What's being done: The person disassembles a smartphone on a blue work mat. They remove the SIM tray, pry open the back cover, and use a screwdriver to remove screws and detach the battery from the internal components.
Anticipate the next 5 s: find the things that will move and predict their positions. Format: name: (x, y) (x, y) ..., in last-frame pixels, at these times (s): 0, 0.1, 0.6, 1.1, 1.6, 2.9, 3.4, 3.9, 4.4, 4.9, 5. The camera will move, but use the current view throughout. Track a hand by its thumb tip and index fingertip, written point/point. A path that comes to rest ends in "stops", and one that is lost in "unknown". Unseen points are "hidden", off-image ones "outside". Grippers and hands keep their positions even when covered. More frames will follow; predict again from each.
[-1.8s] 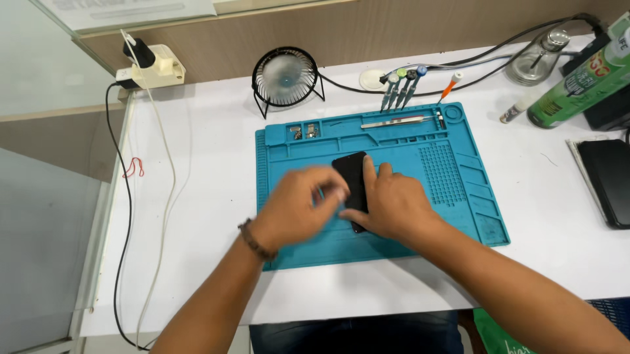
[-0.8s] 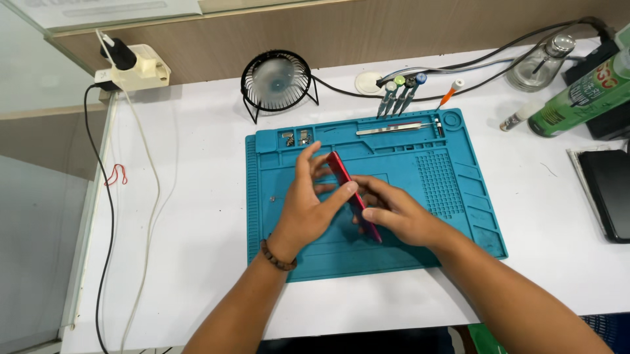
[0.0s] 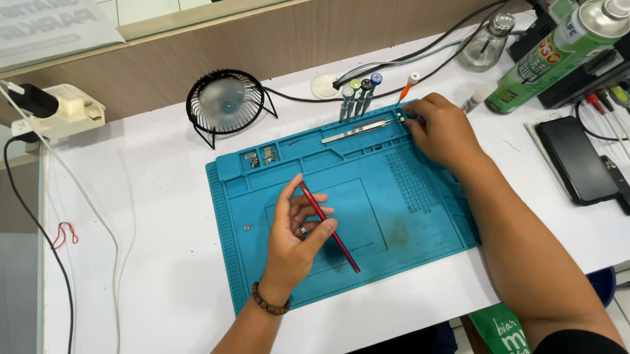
red smartphone with black screen: (330, 226) (330, 227) (332, 227) (330, 229) (330, 230) (332, 231) (333, 230) (324, 229) (313, 202) (314, 192) (314, 193)
small SIM ejector pin: (403, 119) (401, 119) (397, 122) (339, 183) (319, 192) (381, 120) (397, 116) (392, 120) stops
left hand: (333, 224)/(298, 177) (334, 224)/(298, 178) (339, 225)/(302, 177) (336, 226)/(303, 179) (336, 225)/(309, 180) (335, 223)/(311, 183) (336, 224)/(307, 183) (326, 222)/(299, 178) (301, 210)/(271, 167) (283, 200)/(266, 175) (284, 201)/(266, 178)
right hand: (412, 120)/(407, 109) (409, 122)/(405, 113) (405, 123)/(406, 118) (346, 185)/(347, 172) (326, 197)/(326, 188) (391, 126)/(388, 122) (405, 117)/(404, 110) (375, 145)/(372, 135) (322, 240)/(316, 173) (324, 223)/(328, 163) (324, 223)/(328, 165)

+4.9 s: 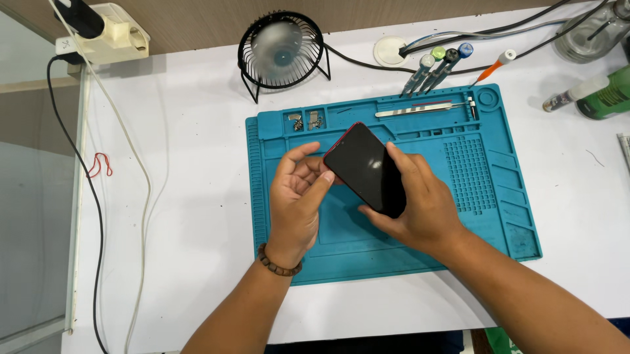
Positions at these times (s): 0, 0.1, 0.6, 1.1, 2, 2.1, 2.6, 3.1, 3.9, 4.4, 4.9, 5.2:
red smartphone with black screen: (367, 171) (366, 172) (365, 174) (367, 171) (374, 171) (376, 172) (383, 166) (384, 162) (375, 174) (366, 182) stops
SIM card tray: hidden hidden hidden hidden (333, 172) (332, 173) (331, 167) (283, 167) stops
left hand: (332, 174)/(317, 143) (332, 175)/(316, 145) (328, 179)/(314, 164) (330, 169)/(330, 170) (329, 171)/(327, 171) (330, 172)/(326, 172) (321, 170)/(316, 172) (266, 165)/(270, 164) (295, 161)/(298, 143) (334, 182)/(332, 144) (330, 182)/(331, 146) (329, 183)/(332, 147)
right hand: (368, 205)/(391, 142) (368, 205)/(390, 143) (367, 209)/(387, 148) (367, 207)/(390, 144) (372, 205)/(395, 143) (373, 207)/(396, 144) (375, 200)/(405, 137) (376, 197)/(404, 134) (367, 211)/(381, 149) (359, 218)/(373, 151) (359, 222)/(377, 152) (358, 226)/(379, 154)

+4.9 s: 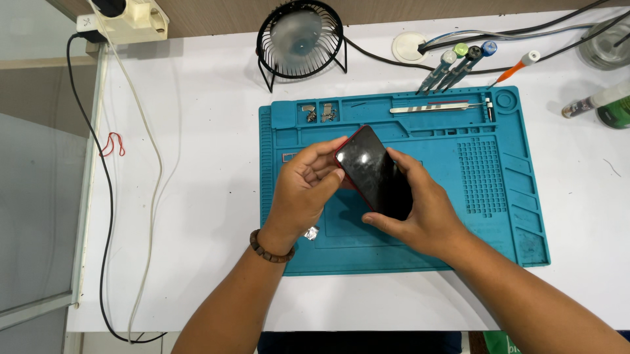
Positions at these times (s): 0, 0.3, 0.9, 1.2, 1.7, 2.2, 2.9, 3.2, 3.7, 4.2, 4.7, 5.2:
red smartphone with black screen: (376, 174) (375, 174) (376, 172) (381, 175) (382, 170) (384, 165) (392, 161) (396, 157) (411, 154) (421, 153) (387, 150) (389, 166)
left hand: (342, 173)/(345, 137) (341, 174)/(346, 139) (348, 181)/(346, 134) (355, 184)/(371, 198) (368, 197)/(377, 182) (373, 203)/(378, 178) (380, 210)/(381, 214) (381, 213)/(385, 211) (378, 211)/(393, 194) (386, 209)/(396, 184) (344, 188)/(362, 163) (339, 187)/(358, 169)
right hand: (368, 216)/(390, 146) (366, 219)/(392, 148) (370, 206)/(396, 143) (383, 197)/(398, 144) (385, 193)/(401, 140) (386, 190)/(405, 137) (380, 191)/(413, 131) (378, 191)/(415, 134) (385, 185)/(415, 146) (406, 172)/(409, 160) (416, 162)/(458, 115) (394, 192)/(410, 133)

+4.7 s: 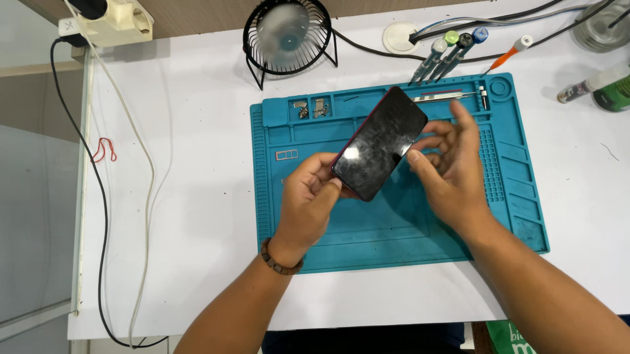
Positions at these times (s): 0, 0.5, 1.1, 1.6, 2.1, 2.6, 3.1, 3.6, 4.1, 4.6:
red smartphone with black screen: (380, 144) (382, 160) (390, 174) (392, 171) (388, 167) (383, 166) (378, 174) (384, 179) (386, 180) (383, 170)
left hand: (338, 184)/(355, 158) (333, 184)/(351, 164) (345, 191)/(364, 159) (340, 191)/(361, 182) (338, 183)/(360, 166) (334, 175)/(354, 156) (329, 182)/(354, 164) (331, 198)/(353, 188) (335, 197)/(356, 188) (332, 181)/(355, 162)
right hand: (410, 155)/(451, 105) (389, 186)/(403, 126) (385, 199)/(394, 141) (382, 200)/(396, 137) (376, 196)/(396, 133) (369, 196)/(393, 137) (364, 206)/(382, 147) (373, 208)/(384, 147) (383, 202)/(388, 146) (377, 194)/(393, 138)

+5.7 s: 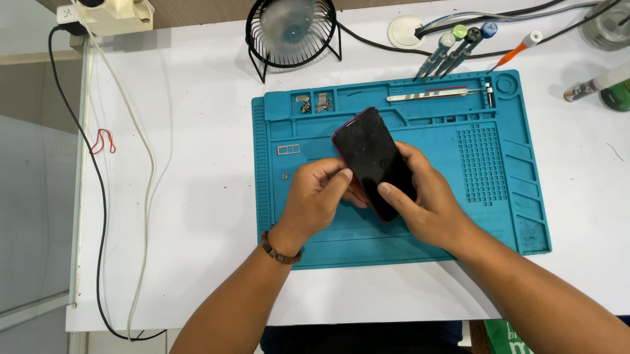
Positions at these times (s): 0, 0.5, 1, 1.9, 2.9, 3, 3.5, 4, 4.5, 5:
red smartphone with black screen: (376, 164) (373, 168) (374, 163) (379, 158) (394, 148) (397, 147) (408, 144) (417, 146) (422, 150) (424, 155)
left hand: (349, 173)/(365, 179) (338, 168)/(354, 178) (350, 176)/(363, 159) (366, 186)/(376, 190) (379, 206)/(390, 172) (380, 206)/(393, 175) (376, 203)/(395, 173) (374, 203)/(393, 169) stops
right hand: (386, 184)/(385, 142) (380, 193)/(384, 146) (378, 193)/(389, 145) (385, 187)/(396, 140) (377, 182)/(402, 136) (380, 180)/(404, 135) (384, 175)/(405, 144) (391, 170)/(405, 155) (398, 166)/(399, 166) (406, 165)/(393, 168)

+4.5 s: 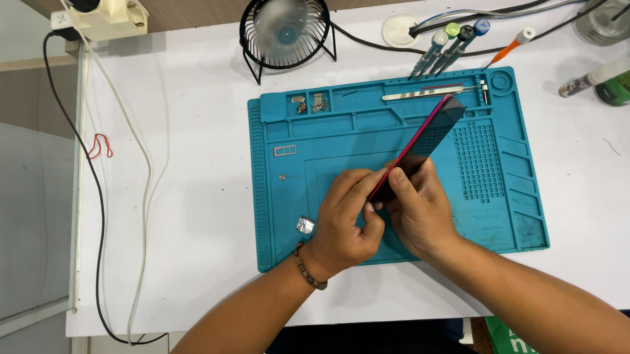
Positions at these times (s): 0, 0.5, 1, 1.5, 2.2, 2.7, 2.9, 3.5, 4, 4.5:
red smartphone with black screen: (416, 149) (418, 154) (419, 157) (389, 152) (387, 167) (391, 164) (391, 161) (394, 158) (376, 150) (370, 161)
left hand: (367, 201)/(387, 165) (366, 200)/(391, 167) (360, 198)/(390, 167) (332, 174)/(351, 143) (342, 185)/(349, 141) (341, 185)/(364, 166) (345, 185)/(364, 160) (343, 187)/(363, 158) (335, 167)/(337, 130) (338, 171)/(340, 130)
right hand: (394, 166)/(394, 166) (401, 164)/(389, 167) (407, 165)/(391, 173) (414, 161)/(489, 87) (391, 200)/(399, 129) (394, 197)/(410, 127) (393, 194)/(411, 125) (392, 193)/(416, 122) (369, 183)/(409, 125) (370, 196)/(395, 142)

